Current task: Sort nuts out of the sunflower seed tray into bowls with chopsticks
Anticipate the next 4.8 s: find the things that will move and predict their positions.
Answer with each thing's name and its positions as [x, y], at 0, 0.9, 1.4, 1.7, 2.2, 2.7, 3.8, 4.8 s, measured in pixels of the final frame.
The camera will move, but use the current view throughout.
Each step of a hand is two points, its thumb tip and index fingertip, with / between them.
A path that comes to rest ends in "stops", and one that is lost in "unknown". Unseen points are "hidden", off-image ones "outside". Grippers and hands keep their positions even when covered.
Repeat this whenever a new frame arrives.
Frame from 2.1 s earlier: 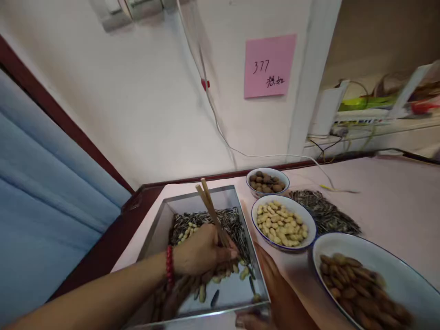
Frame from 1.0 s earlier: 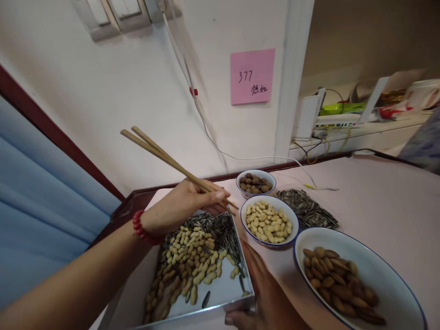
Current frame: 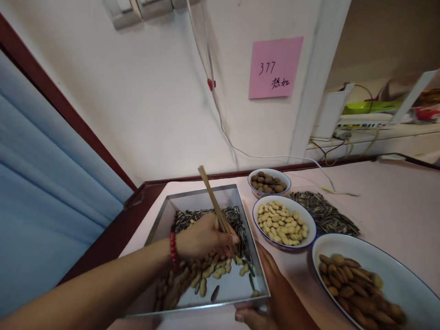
pair of wooden chopsticks: [219, 212] [193, 172] [223, 223] [216, 218] [225, 227] [206, 202] [195, 204] [217, 223]
peanut in shell: [245, 270] [245, 270] hidden hidden hidden [232, 250] hidden hidden
left hand: [246, 246]/[236, 245] [243, 202]/[243, 203] [243, 263]/[249, 265] [242, 252]/[247, 254] [239, 256]/[243, 257] [235, 229]/[227, 234] [231, 235]/[229, 233] [237, 255]/[241, 257]
right hand: [239, 309]/[241, 241] [234, 311]/[241, 235] [235, 291]/[240, 239] [239, 283]/[243, 237] [235, 309]/[242, 241] [233, 310]/[240, 234] [232, 311]/[239, 237] [239, 307]/[244, 234]

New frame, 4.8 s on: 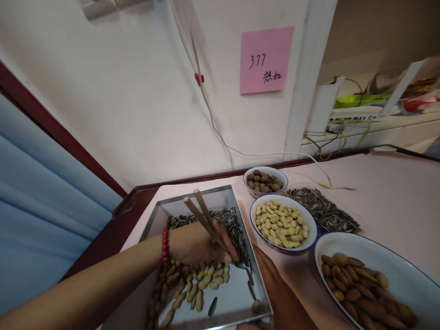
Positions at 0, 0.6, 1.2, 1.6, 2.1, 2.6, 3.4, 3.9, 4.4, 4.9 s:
pair of wooden chopsticks: [212, 229] [214, 233] [214, 220] [183, 176] [209, 162] [196, 241] [189, 208] [238, 160] [179, 228] [195, 240]
left hand: [236, 264]/[240, 265] [241, 263]/[243, 265] [236, 250]/[239, 250] [235, 218]/[239, 216] [266, 198]/[264, 196] [231, 279]/[238, 276] [220, 231]/[217, 233] [300, 185]/[279, 187] [220, 258]/[222, 252] [225, 269]/[231, 269]
right hand: [240, 320]/[242, 238] outside/[244, 241] outside/[243, 240] [233, 329]/[239, 240] outside/[241, 241] outside/[240, 239] [233, 329]/[237, 241] outside/[236, 240] [236, 327]/[239, 241] [236, 327]/[243, 241]

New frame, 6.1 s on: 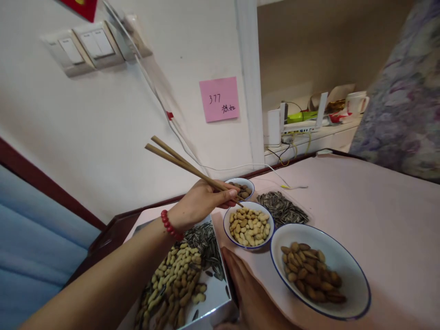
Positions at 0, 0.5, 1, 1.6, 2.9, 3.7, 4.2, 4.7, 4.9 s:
pair of wooden chopsticks: [197, 172] [161, 259] [155, 236] [153, 291] [182, 249] [183, 250] [177, 234] [206, 176] [189, 177]
left hand: [247, 193]/[243, 192] [196, 299]/[203, 294] [192, 253]/[196, 252] [197, 283]/[206, 296] [202, 268]/[205, 272] [207, 275]/[209, 279] [205, 262]/[200, 270] [246, 194]/[244, 198] [234, 198]/[234, 200]
right hand: outside/[221, 252] outside/[219, 250] [223, 323]/[223, 256] [225, 311]/[222, 254] outside/[221, 255] outside/[221, 253] unknown

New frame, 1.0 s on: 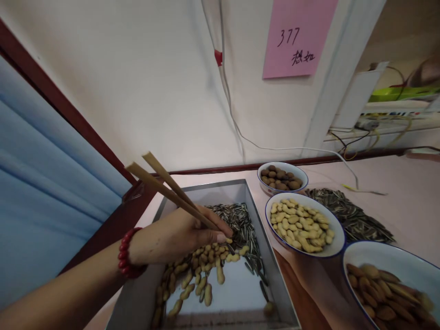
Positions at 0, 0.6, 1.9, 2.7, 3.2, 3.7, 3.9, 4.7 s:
pair of wooden chopsticks: [187, 204] [183, 263] [213, 225] [214, 226] [210, 208] [270, 143] [245, 141] [219, 205]
left hand: [231, 236]/[233, 234] [236, 273]/[240, 284] [238, 254]/[237, 256] [245, 264]/[241, 265] [244, 250]/[232, 253] [348, 184]/[316, 186] [324, 184]/[299, 186] [258, 242]/[245, 238]
right hand: [247, 308]/[253, 241] [249, 296]/[254, 241] [244, 329]/[251, 240] [243, 327]/[251, 238] unknown

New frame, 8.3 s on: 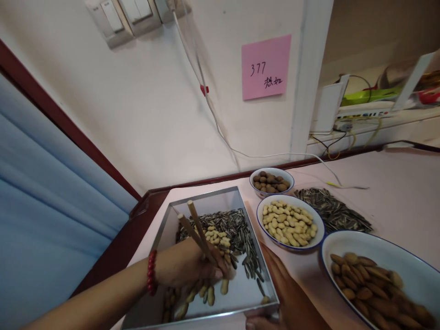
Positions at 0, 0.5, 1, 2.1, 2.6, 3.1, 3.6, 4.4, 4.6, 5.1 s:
pair of wooden chopsticks: [205, 245] [205, 260] [215, 234] [190, 167] [206, 209] [203, 207] [217, 157] [204, 204] stops
left hand: [223, 278]/[231, 278] [228, 291]/[239, 295] [236, 275]/[237, 278] [249, 216]/[251, 217] [231, 235]/[228, 240] [231, 232]/[225, 236] [274, 183]/[267, 189] [234, 226]/[226, 231] [235, 226]/[228, 230] [236, 230]/[228, 233]

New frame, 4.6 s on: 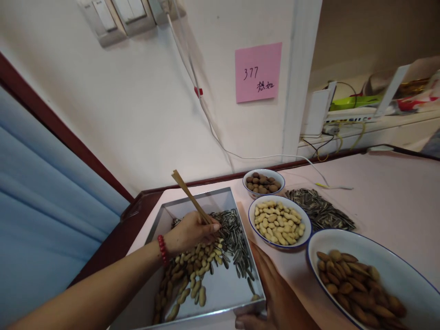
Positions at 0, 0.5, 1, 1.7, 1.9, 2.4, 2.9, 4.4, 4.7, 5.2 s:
pair of wooden chopsticks: [197, 205] [197, 207] [194, 167] [185, 193] [192, 212] [194, 216] [201, 221] [186, 204] [197, 221] [198, 223]
peanut in shell: hidden [220, 240] [247, 204] hidden hidden hidden hidden hidden hidden hidden
left hand: [226, 227]/[220, 231] [228, 231]/[220, 234] [248, 191]/[244, 196] [227, 224]/[226, 225] [223, 242]/[218, 244] [221, 235]/[219, 236] [223, 244]/[220, 246] [226, 233]/[224, 236] [227, 249]/[221, 255] [225, 251]/[221, 255]

